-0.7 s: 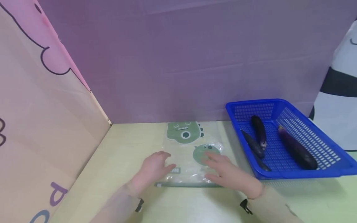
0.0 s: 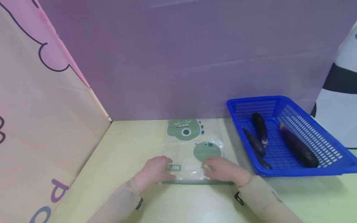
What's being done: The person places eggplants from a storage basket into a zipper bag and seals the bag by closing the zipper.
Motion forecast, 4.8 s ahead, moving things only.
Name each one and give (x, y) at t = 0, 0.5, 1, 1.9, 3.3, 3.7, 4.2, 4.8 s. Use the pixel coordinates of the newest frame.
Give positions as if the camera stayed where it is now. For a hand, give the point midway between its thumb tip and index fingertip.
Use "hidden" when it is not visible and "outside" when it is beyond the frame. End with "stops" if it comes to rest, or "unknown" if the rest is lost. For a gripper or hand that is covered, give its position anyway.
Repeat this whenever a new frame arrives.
clear zipper bag with green dinosaur print: (195, 150) (194, 150) (195, 150) (195, 149) (194, 143) stops
left hand: (174, 170) (175, 175) (175, 175) (174, 173) (178, 151) (177, 149) stops
right hand: (204, 169) (204, 178) (206, 178) (205, 167) (209, 151) (209, 151) (210, 145) (214, 145)

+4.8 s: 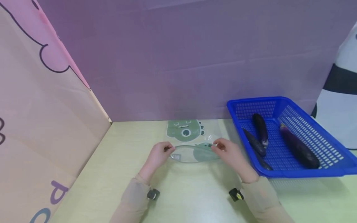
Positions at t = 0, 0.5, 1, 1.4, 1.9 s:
right hand: (214, 145) (218, 141) (224, 137) (235, 131) (251, 125)

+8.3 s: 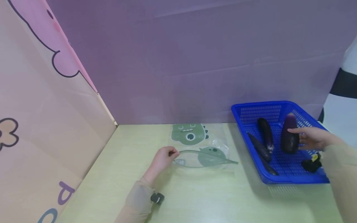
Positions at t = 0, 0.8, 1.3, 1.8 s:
right hand: (296, 128) (294, 123) (295, 121) unknown

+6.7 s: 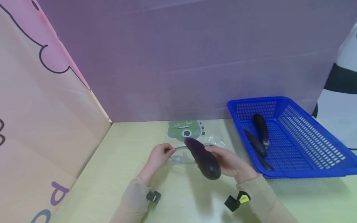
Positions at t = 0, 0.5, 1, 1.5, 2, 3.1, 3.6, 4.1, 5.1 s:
clear zipper bag with green dinosaur print: (196, 139) (196, 139) (195, 139) (195, 139) (195, 139) (196, 138) (198, 141) (198, 142) (197, 146)
large thick purple eggplant: (204, 159) (203, 163) (204, 167) (202, 168) (197, 165) (194, 159) (193, 157) (189, 155) (182, 148)
left hand: (176, 151) (174, 147) (173, 145) (173, 145) (174, 145) (178, 147) (181, 150) (183, 151) (179, 161)
right hand: (201, 150) (199, 154) (201, 160) (199, 161) (195, 158) (195, 152) (195, 150) (191, 150) (186, 144)

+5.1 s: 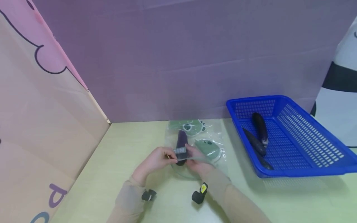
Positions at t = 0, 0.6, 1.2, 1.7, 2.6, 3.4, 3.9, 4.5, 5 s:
large thick purple eggplant: (181, 148) (178, 148) (176, 148) (174, 148) (172, 152) stops
right hand: (185, 144) (180, 145) (179, 143) (177, 147) (175, 150) (177, 151) (178, 157) (187, 167) (188, 172)

